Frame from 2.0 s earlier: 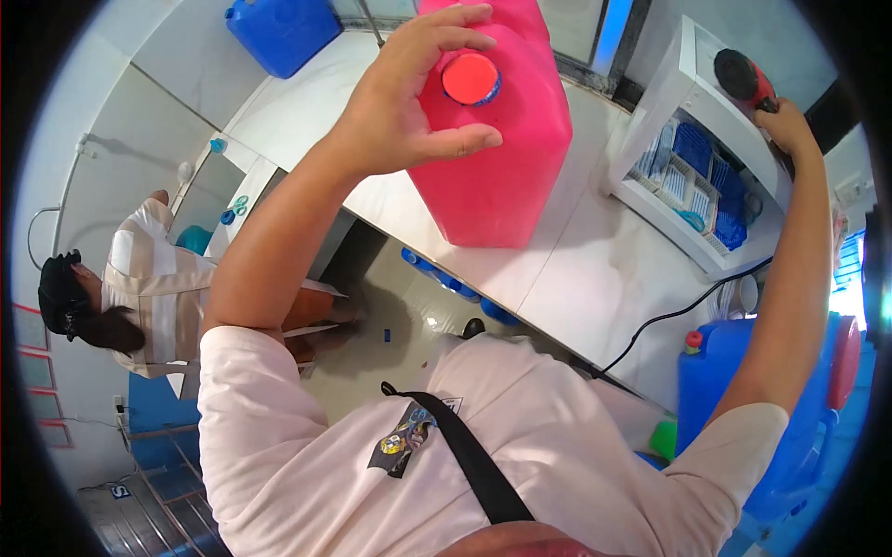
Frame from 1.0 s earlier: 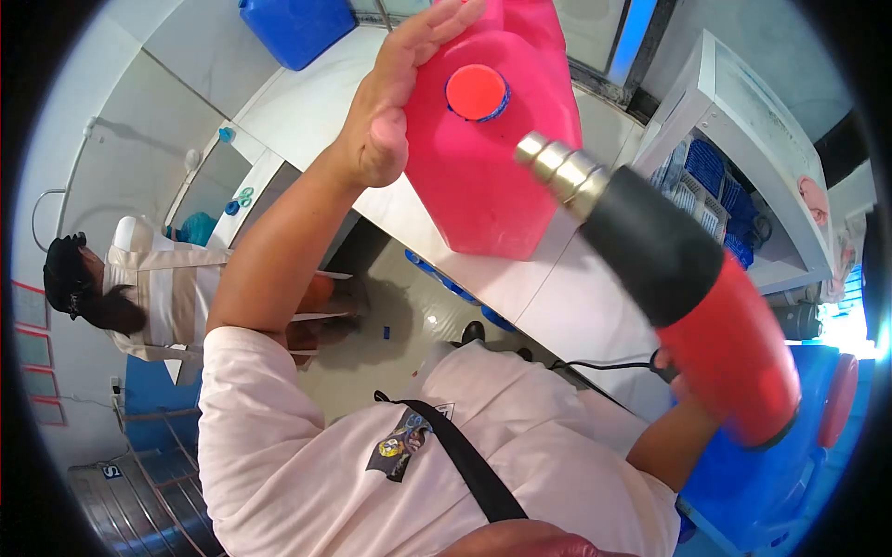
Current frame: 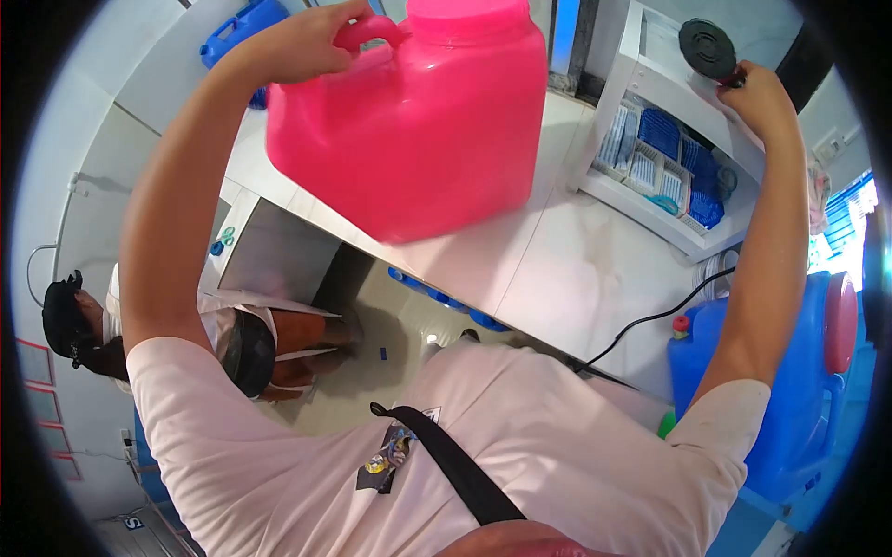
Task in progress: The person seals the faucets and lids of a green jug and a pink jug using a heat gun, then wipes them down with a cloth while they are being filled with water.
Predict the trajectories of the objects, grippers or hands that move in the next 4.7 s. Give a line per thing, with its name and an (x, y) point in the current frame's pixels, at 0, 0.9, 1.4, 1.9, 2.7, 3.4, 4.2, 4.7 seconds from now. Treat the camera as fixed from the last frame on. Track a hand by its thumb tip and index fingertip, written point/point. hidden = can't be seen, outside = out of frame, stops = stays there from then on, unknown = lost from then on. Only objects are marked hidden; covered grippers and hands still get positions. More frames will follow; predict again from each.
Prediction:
pink plastic jug: (411, 123) (417, 118) (403, 155) (406, 107) (390, 48) (406, 89) (404, 106) (415, 104)
round pink lid: (468, 11) (545, 148) (579, 197) (544, 196) (546, 154) (509, 111) (540, 217) (540, 217)
red and black heat gun: (714, 56) (730, 86) stops
left hand: (348, 54)/(364, 26) (397, 55)/(397, 26) (560, 219)/(561, 191) (541, 186)/(548, 177) (402, 1)/outside outside outside/(388, 4) (316, 107)/(329, 111)
right hand: (724, 82)/(732, 69) (583, 177)/(552, 169) (584, 178)/(576, 173) (526, 228)/(536, 163) (568, 144)/(556, 140) (510, 131)/(515, 92) (462, 182)/(464, 202) (650, 153)/(654, 149)

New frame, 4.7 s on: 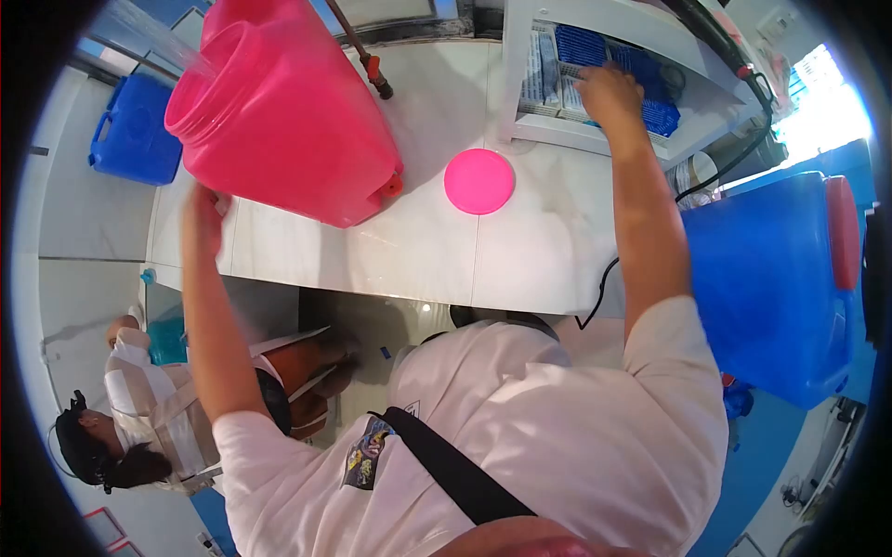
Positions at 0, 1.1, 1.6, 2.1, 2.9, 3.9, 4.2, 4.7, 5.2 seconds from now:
red and black heat gun: (704, 25) (704, 25) (704, 25) (704, 25) (704, 25) (777, 142) (611, 165) (531, 183) (532, 193)
white printed plastic seal: hidden (545, 243) (487, 211) (446, 237) (405, 241) (393, 196) stops
left hand: (204, 175)/(219, 171) (505, 194)/(506, 179) (447, 193)/(454, 181) (433, 212)/(444, 210) (395, 225)/(397, 223) (395, 188)/(380, 195) (403, 202)/(378, 199) (403, 208)/(370, 193) (403, 210)/(380, 197)
right hand: (578, 75)/(581, 69) (550, 245)/(542, 231) (494, 208)/(503, 199) (472, 229)/(488, 206) (562, 74)/(589, 28) (774, 261)/(699, 117) (607, 237)/(594, 187) (535, 233)/(523, 214) (544, 237)/(527, 218)

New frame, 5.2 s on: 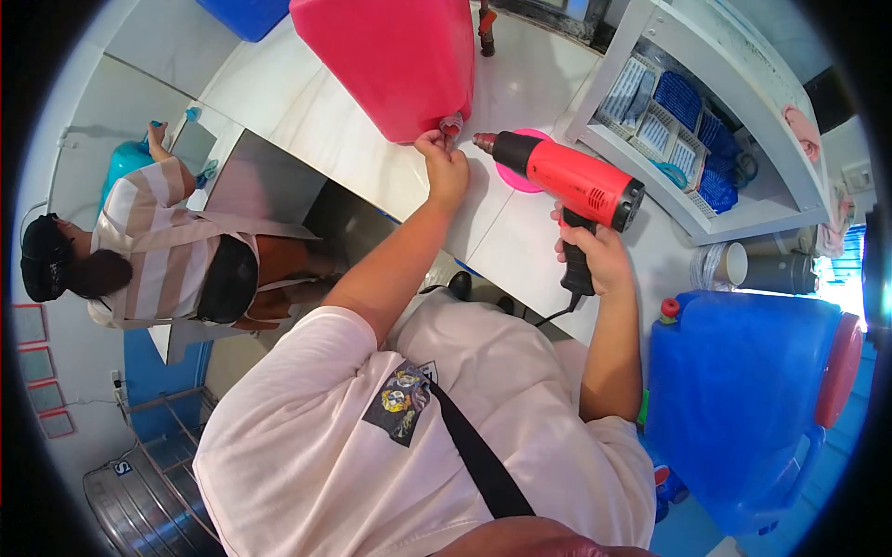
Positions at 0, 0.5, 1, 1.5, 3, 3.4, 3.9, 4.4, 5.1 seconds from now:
pink plastic jug: (393, 58) (393, 58) (393, 58) (376, 11) (374, 12) (368, 19) (377, 8) stops
round pink lid: (521, 170) (521, 170) (521, 170) (521, 170) (521, 170) (512, 153) (508, 146) (487, 162) (487, 116)
red and black heat gun: (574, 184) (623, 182) (788, 30) (750, 30) stops
white printed plastic seal: (452, 125) (446, 125) (444, 124) (432, 113) (442, 117) (445, 122) (452, 123) hidden hidden
left hand: (453, 152)/(439, 131) (443, 142)/(434, 136) outside outside outside (313, 9)/outside (431, 164)/(430, 154) (440, 110)/(499, 122) (425, 60)/(500, 63)
right hand: (566, 228)/(560, 207) (602, 246)/(591, 194) (767, 64)/(780, 69) outside (471, 67)/(475, 61) (495, 139)/(515, 115) (494, 171)/(538, 132) (741, 61)/(759, 44) unknown

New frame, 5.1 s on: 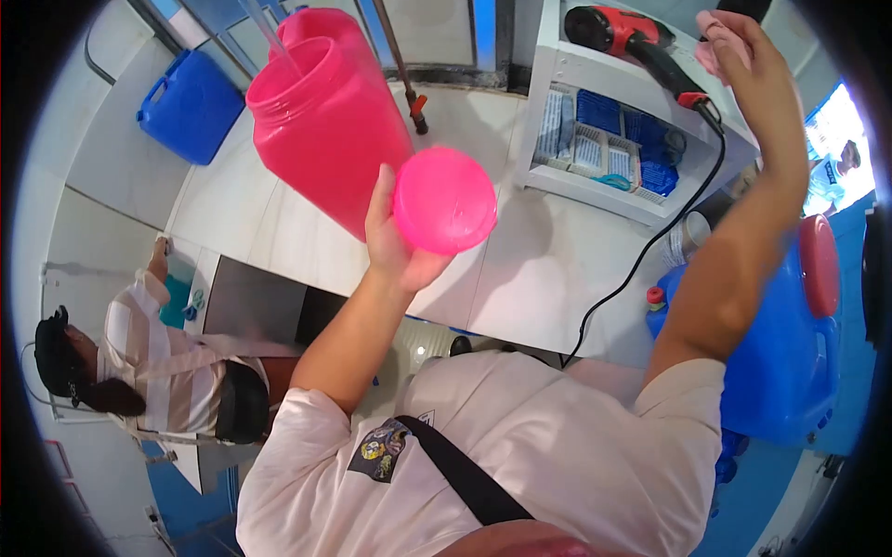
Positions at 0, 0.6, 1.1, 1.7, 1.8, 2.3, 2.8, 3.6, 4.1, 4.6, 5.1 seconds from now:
round pink lid: (445, 201) (472, 158) (459, 183) (468, 150) (469, 143) (469, 169) (455, 168) (434, 194) (465, 235) (480, 256) (493, 249)
light pink cloth: (719, 45) (444, 181) (502, 128) (497, 141) (460, 176) (463, 220) (477, 226) (468, 245) (494, 207) (600, 165) (693, 60)
left hand: (380, 168)/(442, 151) (390, 149)/(459, 119) (395, 127)/(477, 98) (422, 151)/(507, 112) (370, 152)/(469, 115) (395, 149)/(477, 133) (377, 155)/(468, 139) (360, 180)/(446, 151) (429, 222)/(496, 202) (458, 225)/(485, 228) (467, 251)/(452, 213)
right hand: (720, 41)/(708, 21) (471, 212)/(453, 200) (449, 175)/(423, 133) (468, 201)/(448, 145) (439, 239)/(403, 206) (458, 274)/(426, 242) (484, 271)/(464, 227) (472, 291)/(452, 268) (471, 267)/(461, 227) (615, 176)/(599, 158) (704, 52)/(698, 43)

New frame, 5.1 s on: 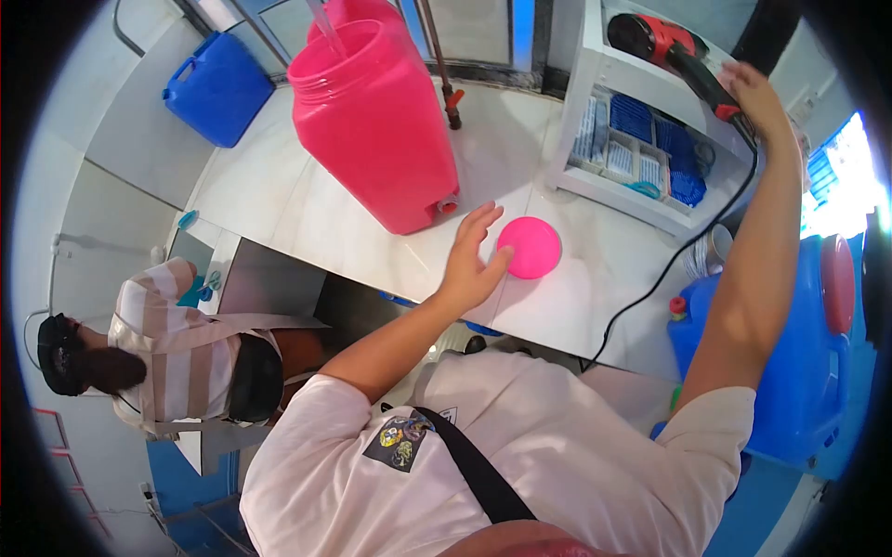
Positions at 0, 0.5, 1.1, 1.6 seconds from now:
left hand: (503, 246)/(490, 207) (319, 27)/(327, 2) (369, 26)/(348, 20) (365, 23)/(350, 19)
right hand: (737, 70)/(731, 60) (513, 21)/outside (454, 108)/(456, 91) (447, 101)/(448, 81)

